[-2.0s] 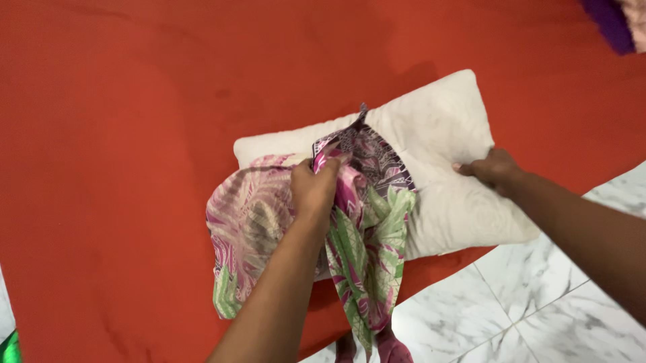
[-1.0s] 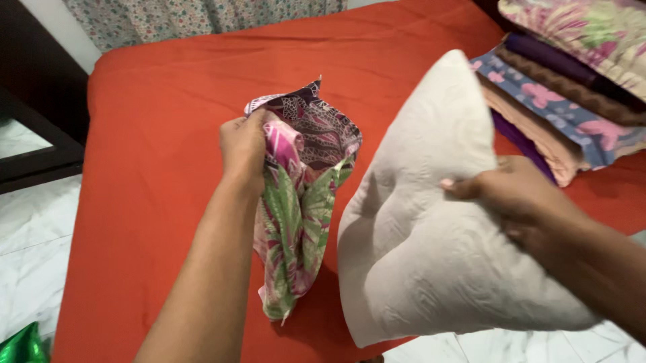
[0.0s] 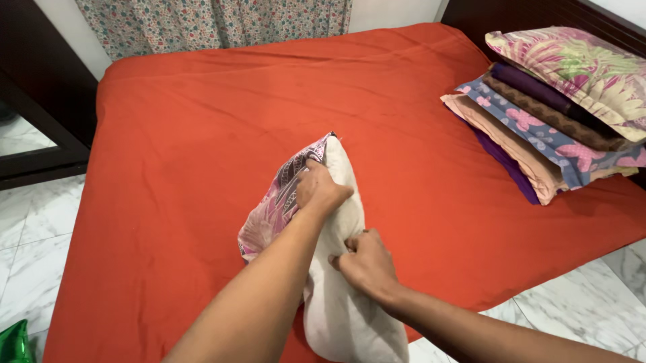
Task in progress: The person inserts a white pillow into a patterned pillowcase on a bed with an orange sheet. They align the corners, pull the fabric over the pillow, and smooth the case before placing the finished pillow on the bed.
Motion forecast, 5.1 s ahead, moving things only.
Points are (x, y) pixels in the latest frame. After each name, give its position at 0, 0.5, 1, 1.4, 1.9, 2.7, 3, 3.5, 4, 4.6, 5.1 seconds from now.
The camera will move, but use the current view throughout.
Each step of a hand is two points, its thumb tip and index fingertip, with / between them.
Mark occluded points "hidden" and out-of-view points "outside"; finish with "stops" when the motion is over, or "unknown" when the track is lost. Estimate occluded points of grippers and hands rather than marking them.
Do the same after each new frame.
white pillow: (331, 267) (321, 267) (322, 211) (330, 202) (343, 231) (346, 219) (345, 214) (345, 209) (338, 198) (337, 200) (340, 195)
pink, green and purple patterned pillowcase: (281, 202) (285, 223) (372, 98) (410, 131) (388, 157) (392, 150) (383, 152) (381, 139) (344, 133) (337, 131) (345, 134)
left hand: (349, 191)/(309, 168) (324, 201)/(316, 178) (337, 142)/(362, 112) (365, 155)/(392, 137) (380, 153)/(385, 148) (371, 173)/(391, 160) (362, 173)/(360, 146) (338, 141)/(326, 117) (237, 130)/(238, 135) (254, 145)/(256, 139) (259, 162)/(257, 172)
right hand: (331, 259)/(346, 253) (346, 177)/(346, 160) (366, 147)/(362, 116) (390, 169)/(397, 147) (385, 201)/(397, 189) (415, 157)/(436, 129) (411, 162)/(426, 153) (410, 167)/(431, 159) (409, 154)/(430, 146) (412, 150)/(429, 139) (415, 150)/(430, 140)

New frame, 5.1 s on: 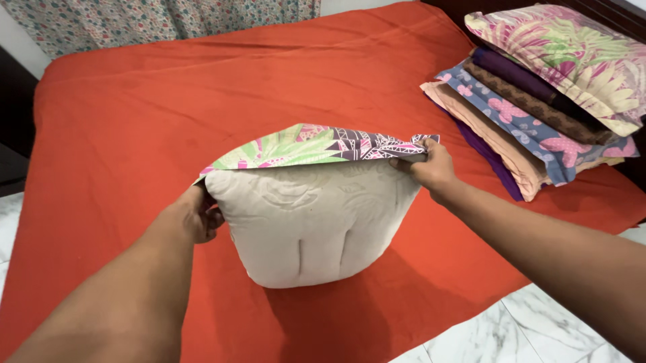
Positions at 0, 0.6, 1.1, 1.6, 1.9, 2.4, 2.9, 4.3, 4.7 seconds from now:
white pillow: (311, 217) (319, 219) (321, 226) (328, 232) (326, 234) (318, 225) (311, 229) (321, 230) (331, 242)
pink, green and purple patterned pillowcase: (313, 147) (354, 150) (377, 160) (378, 157) (366, 158) (318, 142) (317, 157) (325, 157) (319, 187)
left hand: (216, 184)/(213, 196) (218, 186)/(224, 180) (324, 171)/(325, 157) (345, 143)/(337, 145) (322, 154)/(325, 141) (250, 166)/(248, 158) (211, 166)/(208, 168) (223, 190)/(236, 181) (242, 239)/(231, 233)
right hand: (392, 163)/(407, 150) (398, 173)/(415, 159) (393, 182)/(404, 164) (394, 188)/(401, 168) (393, 187)/(403, 170) (389, 177)/(404, 159) (392, 178)/(404, 163) (399, 179)/(411, 161) (419, 167)/(423, 159)

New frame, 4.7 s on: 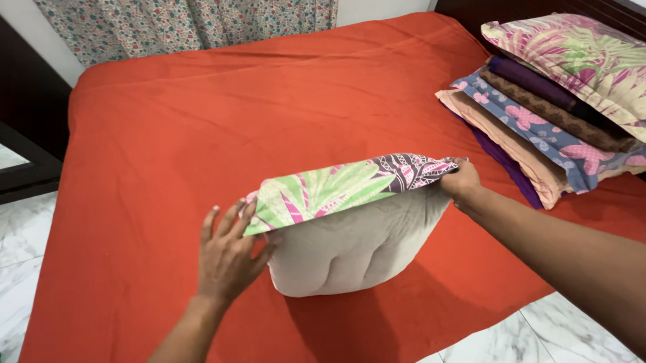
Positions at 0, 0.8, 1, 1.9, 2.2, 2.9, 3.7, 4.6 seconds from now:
white pillow: (348, 242) (349, 247) (341, 246) (376, 232) (412, 237) (403, 230) (401, 237) (402, 236)
pink, green and purple patterned pillowcase: (338, 188) (349, 188) (342, 187) (344, 137) (378, 151) (368, 141) (373, 149) (380, 146)
left hand: (265, 235)/(255, 228) (258, 216)/(255, 206) (256, 233)/(236, 208) (231, 174)/(230, 164) (267, 209)/(262, 189) (232, 205)/(230, 213) (243, 176)/(273, 173) (240, 226)/(242, 201)
right hand: (436, 172)/(440, 164) (433, 195)/(444, 194) (436, 192)/(437, 189) (436, 140)/(427, 128) (482, 148)/(471, 121) (494, 137)/(479, 120) (506, 142)/(493, 127) (511, 127)/(497, 117)

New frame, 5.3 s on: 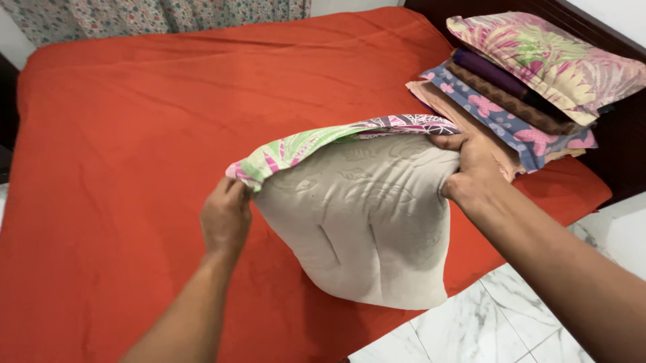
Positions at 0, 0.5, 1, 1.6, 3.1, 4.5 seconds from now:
white pillow: (363, 217) (369, 237) (364, 247) (316, 267) (337, 253) (347, 214)
pink, green and purple patterned pillowcase: (338, 133) (346, 167) (311, 183) (306, 179) (267, 137) (334, 113)
left hand: (248, 190)/(248, 188) (295, 205)/(266, 175) (358, 184)/(359, 176) (290, 203)/(292, 188) (350, 114)/(337, 102) (157, 135)/(206, 141)
right hand: (435, 140)/(427, 131) (418, 178)/(410, 161) (393, 184)/(419, 153) (315, 248)/(349, 184) (321, 152)/(345, 125) (402, 69)/(407, 48)

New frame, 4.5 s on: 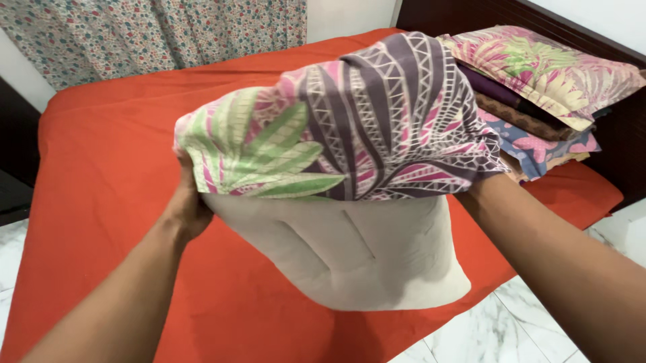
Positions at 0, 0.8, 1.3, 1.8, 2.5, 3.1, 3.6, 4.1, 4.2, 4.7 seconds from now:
white pillow: (353, 222) (310, 229) (334, 263) (389, 252) (393, 265) (382, 267) (386, 272) (380, 269) (374, 254) (352, 254)
pink, green and purple patterned pillowcase: (338, 126) (294, 153) (276, 134) (290, 118) (308, 175) (282, 161) (306, 165) (328, 151) (337, 147) (302, 143)
left hand: (175, 152)/(219, 155) (296, 144)/(285, 150) (326, 109)/(298, 136) (323, 138)/(275, 109) (358, 204)/(368, 196) (347, 159)/(329, 121) (384, 174)/(375, 175) (402, 199)/(387, 189) (361, 174)/(315, 175) (315, 148)/(288, 151)
right hand: (401, 84)/(405, 63) (345, 232)/(355, 211) (322, 208)/(365, 180) (354, 195)/(379, 150) (363, 189)/(372, 166) (346, 206)/(355, 151) (344, 210)/(359, 189) (396, 173)/(379, 178) (367, 177)/(364, 177) (331, 199)/(334, 174)

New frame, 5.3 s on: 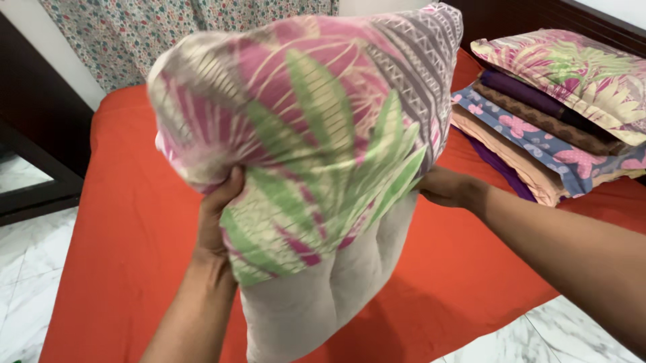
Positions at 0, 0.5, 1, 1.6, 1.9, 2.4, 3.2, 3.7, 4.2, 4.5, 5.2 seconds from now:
white pillow: (323, 227) (346, 217) (413, 298) (407, 319) (392, 312) (375, 282) (362, 229) (348, 216) (324, 233) (307, 251) (378, 262)
pink, green and purple patterned pillowcase: (308, 131) (296, 161) (304, 243) (292, 237) (291, 223) (312, 201) (318, 174) (332, 160) (303, 151) (245, 161) (263, 160)
left hand: (242, 175)/(267, 146) (228, 227)/(240, 227) (339, 213)/(327, 188) (322, 218)/(325, 219) (348, 234)/(346, 233) (390, 236)/(393, 230) (245, 241)/(248, 247) (265, 206)/(251, 192) (307, 139)/(263, 141) (295, 133)/(273, 166) (296, 138)/(284, 165)
right hand: (400, 188)/(389, 166) (371, 207)/(370, 185) (381, 256)/(377, 229) (376, 285)/(350, 238) (367, 268)/(355, 247) (362, 239)/(361, 236) (403, 179)/(390, 171) (428, 183)/(425, 161) (423, 171)/(416, 165) (332, 250)/(332, 219) (351, 229)/(367, 193)

